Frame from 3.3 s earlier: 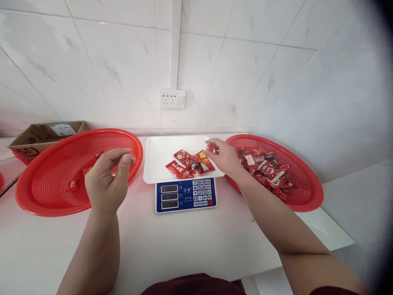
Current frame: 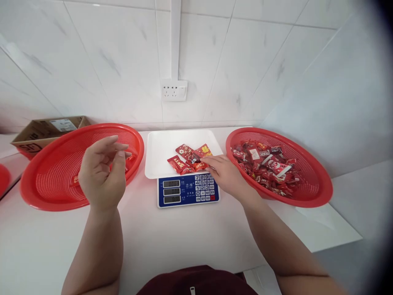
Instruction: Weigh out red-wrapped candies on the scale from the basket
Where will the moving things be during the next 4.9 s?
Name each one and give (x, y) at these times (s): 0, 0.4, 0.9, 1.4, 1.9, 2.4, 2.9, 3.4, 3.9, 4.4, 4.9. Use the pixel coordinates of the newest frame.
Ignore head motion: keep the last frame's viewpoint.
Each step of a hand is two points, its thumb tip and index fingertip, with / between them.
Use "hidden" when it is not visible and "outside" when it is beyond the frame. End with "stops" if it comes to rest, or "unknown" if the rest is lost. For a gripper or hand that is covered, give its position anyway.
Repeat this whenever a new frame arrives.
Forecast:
small orange-red candy: (199, 166) (221, 156) (228, 158) hidden hidden hidden hidden hidden hidden hidden hidden
small red and black candy: (193, 158) (193, 158) (193, 158) (193, 161) (214, 149) (227, 154) (234, 177) (237, 173) (233, 174) stops
left hand: (124, 154)/(117, 137) (120, 154)/(112, 137) (124, 153)/(117, 141) (124, 153)/(118, 140) (122, 152)/(119, 140) (123, 153)/(122, 141) (126, 154)/(136, 151) (139, 153)/(145, 148) (138, 153)/(137, 145) stops
right hand: (208, 166)/(198, 161) (222, 158)/(214, 151) (222, 160)/(216, 150) (198, 160)/(190, 158) (214, 152)/(214, 146) (224, 156)/(226, 148) (230, 182)/(235, 173) (234, 177)/(238, 170) (232, 179)/(237, 171) stops

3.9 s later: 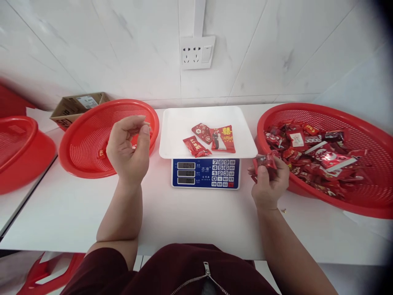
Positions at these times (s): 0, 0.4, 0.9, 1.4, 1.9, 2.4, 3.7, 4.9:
small red and black candy: (264, 161) (263, 160) (262, 161) (262, 162) (270, 168) (266, 163) stops
left hand: (147, 128)/(144, 119) (145, 130)/(144, 119) (146, 130)/(145, 121) (148, 131)/(146, 122) (150, 131)/(151, 122) (148, 131)/(150, 124) (152, 132)/(151, 126) (156, 134)/(151, 119)
right hand: (260, 166)/(268, 157) (258, 166)/(266, 157) (258, 165)/(265, 156) (251, 167)/(262, 154) (251, 167)/(268, 165) (260, 167)/(267, 154) (256, 167)/(266, 160) (261, 165)/(265, 156)

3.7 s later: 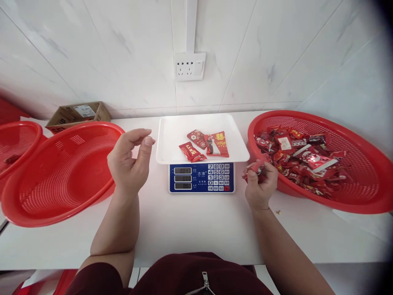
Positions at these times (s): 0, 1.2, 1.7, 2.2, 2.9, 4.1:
dark red candy packet: (247, 175) (245, 175) (246, 176) (213, 208) (221, 230) (232, 219)
small red and black candy: (258, 167) (256, 165) (257, 165) (250, 185) (234, 229) (191, 145)
left hand: (149, 138)/(148, 133) (153, 140)/(149, 126) (153, 139)/(149, 128) (228, 226)/(208, 204) (238, 246)/(217, 236) (219, 209)/(218, 197)
right hand: (249, 170)/(258, 163) (254, 168)/(256, 159) (252, 169)/(257, 159) (216, 211)/(213, 200) (233, 247)/(218, 239) (226, 196)/(213, 182)

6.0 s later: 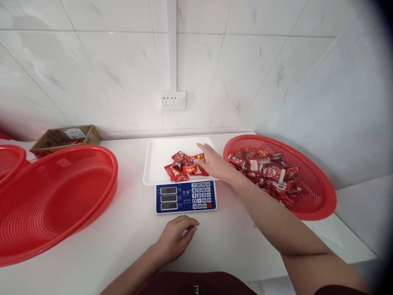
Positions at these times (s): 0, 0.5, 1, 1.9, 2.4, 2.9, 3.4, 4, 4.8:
red candy packet with white lettering: (174, 172) (174, 172) (174, 172) (174, 172) (168, 171) (162, 170) (156, 175) (158, 171) (160, 166)
dark red floral candy packet: (180, 158) (180, 158) (180, 158) (180, 158) (180, 158) (180, 158) (180, 158) (180, 158) (188, 164)
small orange-red candy: (190, 169) (186, 174) (186, 174) (186, 174) (189, 175) (187, 177) (116, 158) (84, 198) (84, 198)
left hand: (194, 228)/(198, 228) (197, 232)/(201, 231) (190, 239)/(194, 237) (166, 181)/(168, 173) (183, 176)/(191, 172) (184, 181)/(189, 181) (126, 160)/(129, 152) (177, 169)/(182, 156) (187, 166)/(191, 159)
right hand: (194, 160)/(194, 146) (201, 169)/(198, 156) (193, 225)/(182, 224) (184, 252)/(173, 242) (185, 253)/(175, 241) (185, 258)/(174, 244) stops

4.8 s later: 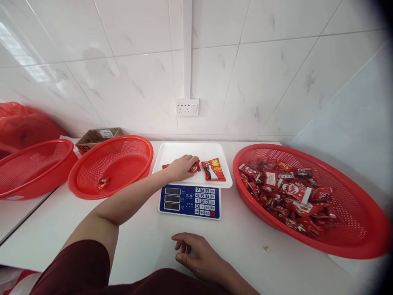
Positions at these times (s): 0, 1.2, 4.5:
red candy packet with white lettering: (166, 166) (102, 180) (102, 180)
dark red floral candy packet: (194, 167) (102, 168) (102, 168)
large red and yellow candy packet: (213, 170) (218, 170) (129, 173)
left hand: (193, 170)/(198, 163) (204, 168)/(222, 163) (183, 179)/(187, 168)

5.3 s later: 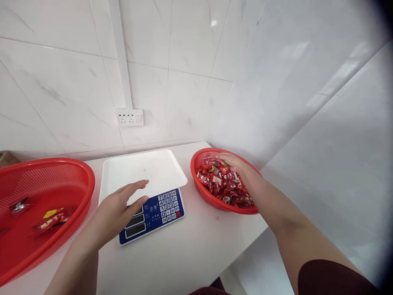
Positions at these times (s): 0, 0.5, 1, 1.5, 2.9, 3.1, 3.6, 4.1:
red candy with black center: hidden (178, 158) (133, 183) stops
small red candy: hidden hidden (152, 168) (151, 180) stops
red and cream candy packet: hidden (188, 158) (154, 171) (155, 172) (153, 189) stops
maroon candy packet: hidden hidden hidden hidden (161, 162) (176, 183) (171, 184) hidden
left hand: (146, 196)/(146, 183) (137, 190)/(138, 179) (120, 186)/(122, 175) (127, 187)/(128, 176) (131, 190)/(132, 177) (131, 189)/(132, 177) stops
right hand: (213, 156)/(214, 157) (180, 149)/(182, 151) (149, 159)/(149, 163) (150, 162)/(152, 166) (165, 159)/(160, 161) (173, 175)/(169, 174) (171, 178)/(170, 179) (223, 171)/(218, 167)

